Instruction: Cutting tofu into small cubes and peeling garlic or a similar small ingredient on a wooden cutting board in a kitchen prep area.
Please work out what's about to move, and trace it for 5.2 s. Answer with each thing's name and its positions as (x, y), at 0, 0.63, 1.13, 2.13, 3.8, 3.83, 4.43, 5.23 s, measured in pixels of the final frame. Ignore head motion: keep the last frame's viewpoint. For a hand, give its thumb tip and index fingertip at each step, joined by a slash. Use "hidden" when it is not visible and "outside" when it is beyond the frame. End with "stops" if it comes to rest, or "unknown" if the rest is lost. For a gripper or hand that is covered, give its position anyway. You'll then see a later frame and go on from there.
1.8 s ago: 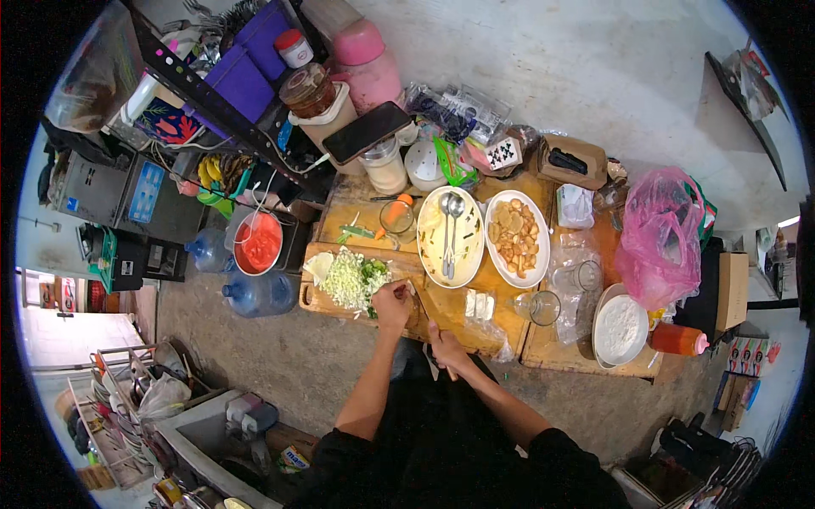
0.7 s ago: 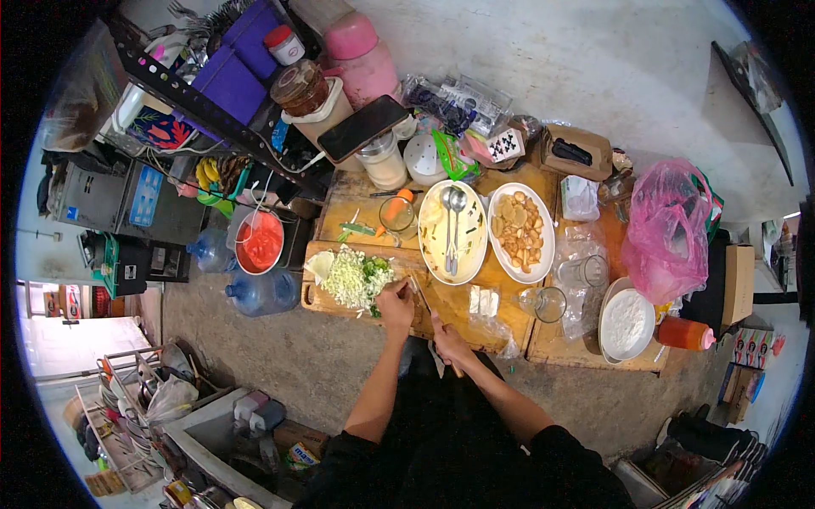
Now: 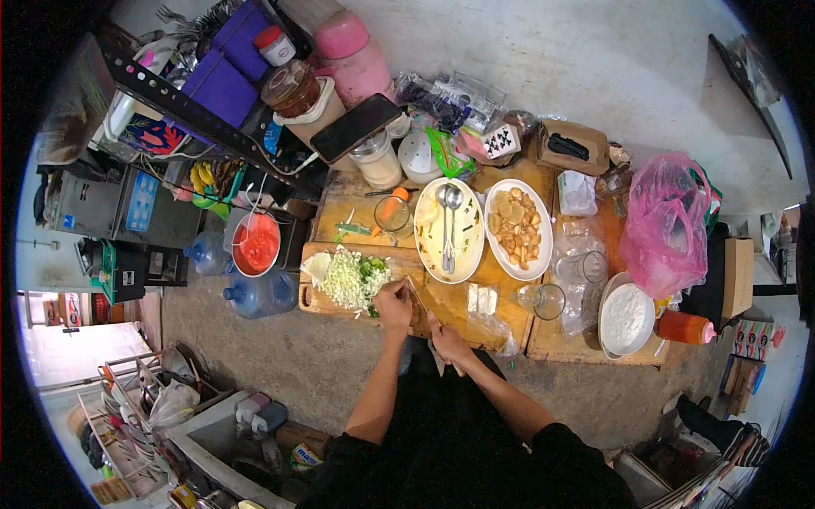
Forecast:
kitchen knife: (425, 309) (426, 309) (424, 308) (424, 308) (462, 284) (461, 283) (446, 287) (450, 291)
small white tofu piece: (407, 288) (409, 286) (407, 286) (409, 287) (407, 288) (407, 288) (408, 285) (388, 299)
left hand: (402, 289)/(403, 279) (404, 286)/(404, 279) (404, 286)/(403, 276) (405, 285)/(404, 281) (403, 286)/(404, 287) (403, 285)/(405, 287) (404, 284)/(404, 278) (447, 278)/(438, 258)
right hand: (431, 314)/(439, 343) (432, 314)/(439, 340) (431, 314)/(437, 342) (428, 311)/(440, 337) (467, 291)/(465, 321) (466, 290)/(465, 320) (448, 302)/(461, 308) (450, 305)/(464, 306)

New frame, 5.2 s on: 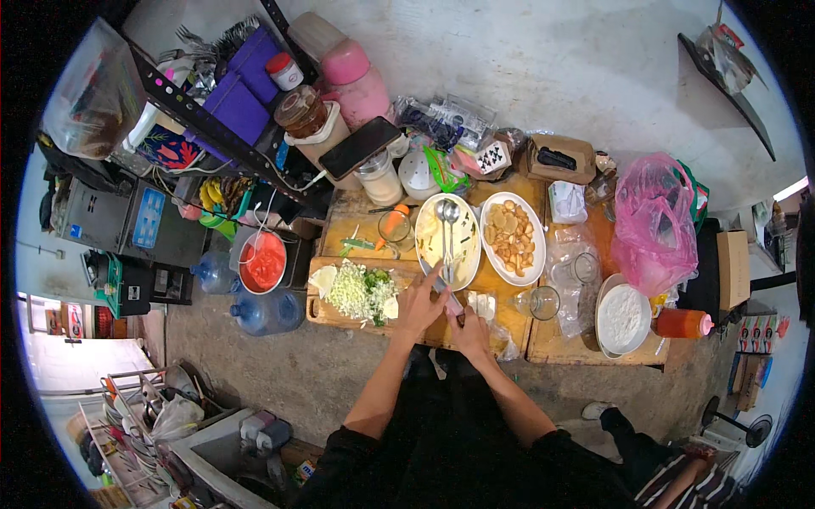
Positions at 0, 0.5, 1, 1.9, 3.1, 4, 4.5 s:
kitchen knife: (450, 300) (443, 311) (432, 319) (428, 319) (427, 317) (418, 303) (433, 308)
small white tofu piece: (391, 308) (401, 301) (410, 294) (410, 295) (409, 295) (407, 300) (401, 303)
left hand: (446, 287)/(437, 268) (405, 290)/(401, 285) stops
right hand: (450, 314)/(464, 314) (449, 315)/(455, 335) (438, 325)/(447, 353) (434, 326)/(443, 346) (433, 322)/(446, 345) (424, 314)/(440, 330) (435, 320)/(452, 325)

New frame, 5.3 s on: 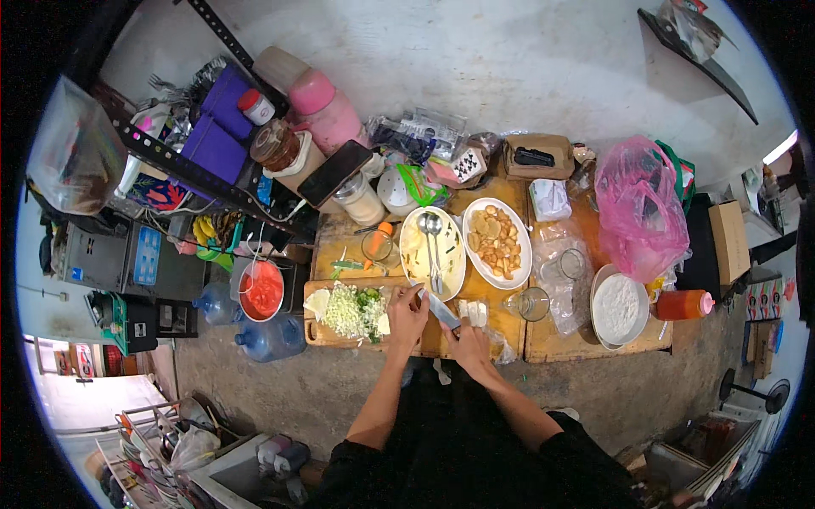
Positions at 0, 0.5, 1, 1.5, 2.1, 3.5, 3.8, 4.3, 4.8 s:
kitchen knife: (444, 314) (448, 312) (445, 309) (423, 327) (426, 331) (424, 330) (421, 330) stops
small white tofu piece: (383, 324) (383, 324) (383, 324) (391, 317) (399, 309) (398, 308) (398, 310) (398, 311) hidden
left hand: (426, 296)/(422, 287) (431, 286)/(421, 277) (421, 275)/(418, 271) (395, 314)/(390, 306) stops
right hand: (445, 327)/(461, 327) (449, 324)/(466, 325) (449, 323)/(464, 329) (436, 337)/(445, 348) (432, 338)/(444, 354) (429, 334)/(442, 354) (428, 336)/(441, 354) (429, 334)/(444, 352) (423, 335)/(435, 351)

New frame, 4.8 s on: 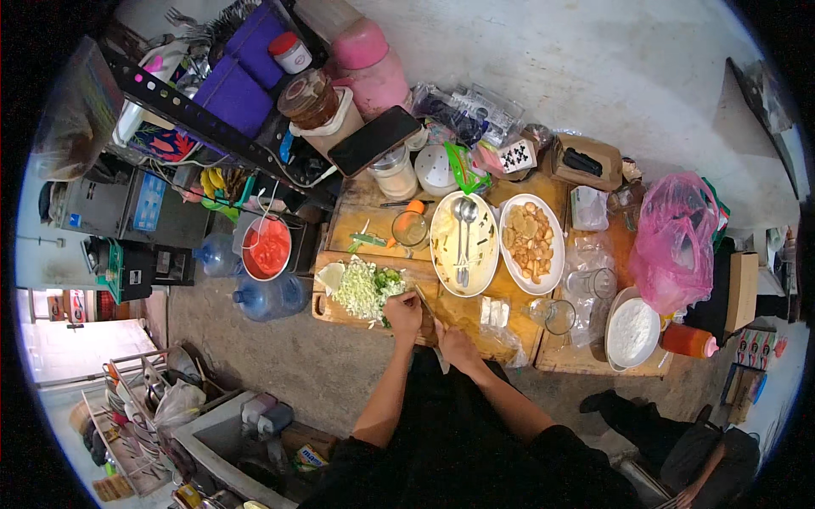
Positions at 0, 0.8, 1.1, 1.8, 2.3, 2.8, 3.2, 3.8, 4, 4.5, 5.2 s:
kitchen knife: (432, 316) (455, 311) (460, 311) (456, 318) (444, 318) stops
left hand: (415, 296)/(412, 292) (423, 282)/(418, 274) (442, 275)/(437, 268) (460, 252)/(458, 245) (413, 294)/(413, 290) stops
right hand: (437, 324)/(446, 341) (457, 326)/(472, 325) (463, 326)/(477, 325) (460, 333)/(474, 333) (450, 329)/(457, 349) (446, 324)/(452, 350) stops

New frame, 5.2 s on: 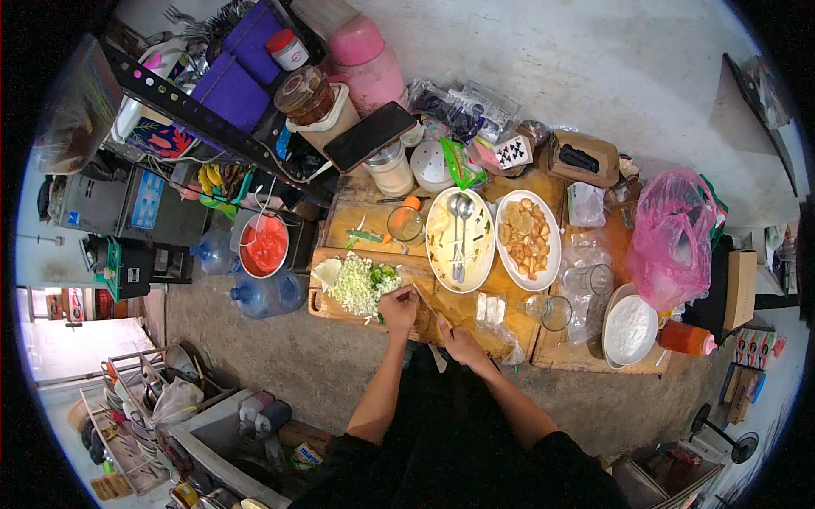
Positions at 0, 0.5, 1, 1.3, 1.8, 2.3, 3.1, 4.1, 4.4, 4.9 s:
kitchen knife: (434, 313) (434, 313) (435, 314) (432, 317) (441, 313) (440, 313) (438, 312) (444, 315) (450, 321) (449, 328)
small white tofu piece: (413, 291) (414, 292) (415, 293) (410, 295) (409, 312) stops
left hand: (411, 292)/(408, 287) (411, 292)/(409, 286) (412, 293)/(410, 287) (411, 294)/(410, 288) (399, 291)/(398, 285) (400, 287)/(401, 286) (408, 280)/(411, 274) (419, 285)/(416, 276) (439, 291)/(433, 285) (446, 293)/(443, 290)
right hand: (441, 320)/(453, 345) (441, 318)/(449, 340) (438, 321)/(449, 336) (438, 322)/(447, 340) (441, 316)/(447, 341) (442, 319)/(449, 342) (447, 320)/(450, 349) (451, 322)/(456, 348) (459, 333)/(462, 353) (458, 336)/(462, 357)

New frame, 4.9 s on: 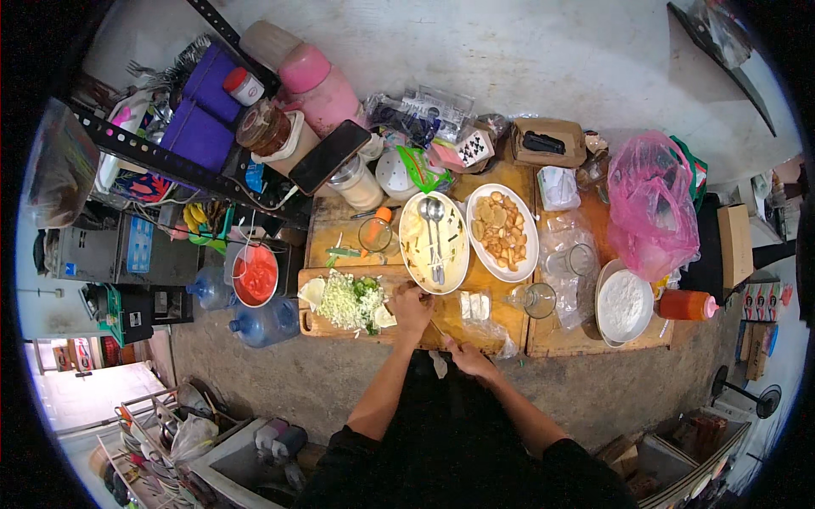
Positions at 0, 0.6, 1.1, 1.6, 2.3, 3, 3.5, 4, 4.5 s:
kitchen knife: (439, 331) (440, 329) (437, 321) (423, 316) stops
small white tofu piece: (385, 318) hidden hidden (396, 298) stops
left hand: (431, 297)/(428, 294) (402, 299)/(398, 296) stops
right hand: (448, 337)/(457, 357) (449, 339)/(455, 346) (443, 332)/(455, 354) (431, 324)/(442, 351) (432, 324)/(445, 350) (435, 321)/(445, 348) (430, 324)/(442, 349) stops

